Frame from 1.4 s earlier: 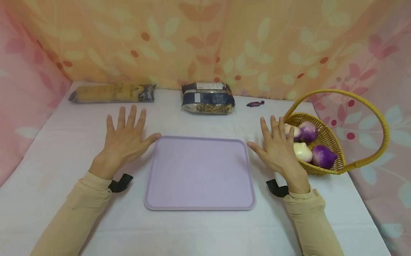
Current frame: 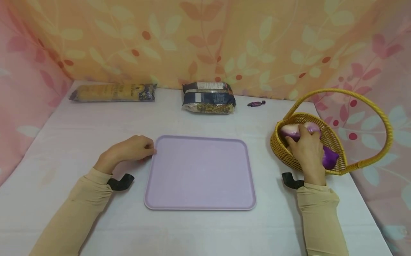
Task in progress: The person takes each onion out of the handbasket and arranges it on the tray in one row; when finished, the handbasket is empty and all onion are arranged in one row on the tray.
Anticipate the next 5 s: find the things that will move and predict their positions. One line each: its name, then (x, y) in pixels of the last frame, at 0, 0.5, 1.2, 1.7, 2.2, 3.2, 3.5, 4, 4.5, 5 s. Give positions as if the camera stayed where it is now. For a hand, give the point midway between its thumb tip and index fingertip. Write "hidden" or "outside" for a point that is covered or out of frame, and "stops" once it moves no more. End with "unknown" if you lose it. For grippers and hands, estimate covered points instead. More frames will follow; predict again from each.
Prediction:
large pale pink onion: (291, 132) (291, 119) (187, 153) (167, 160) (162, 160) stops
cream white onion: (302, 153) (302, 153) (302, 153) (302, 153) (302, 153) (295, 148) (300, 132) (236, 137) (205, 156) (194, 159)
right hand: (296, 131) (293, 119) (190, 153) (171, 164) (180, 157) (291, 144) (297, 128) (235, 136) (204, 156) (192, 160)

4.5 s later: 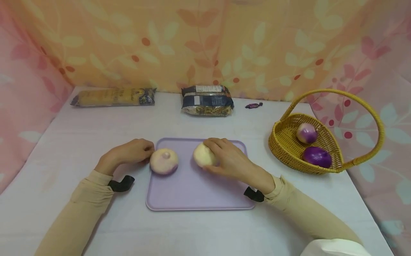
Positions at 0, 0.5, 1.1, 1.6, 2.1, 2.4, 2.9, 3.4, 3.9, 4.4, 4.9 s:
cream white onion: (205, 156) (194, 159) (190, 159) stops
deep purple onion: (317, 157) (317, 157) (317, 157) (314, 154) (312, 152) (313, 143) (260, 135) (226, 156) (216, 155) stops
right hand: (204, 156) (192, 160) (189, 159) (281, 131) (311, 154) (311, 140) (259, 134) (224, 157) (213, 156) (213, 156) (257, 122)

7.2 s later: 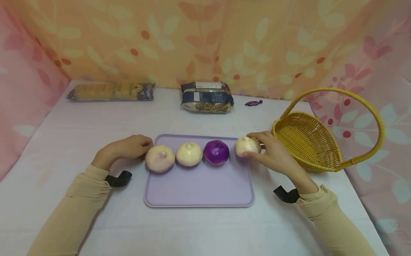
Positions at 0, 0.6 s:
small white and purple onion: (247, 148) (241, 154)

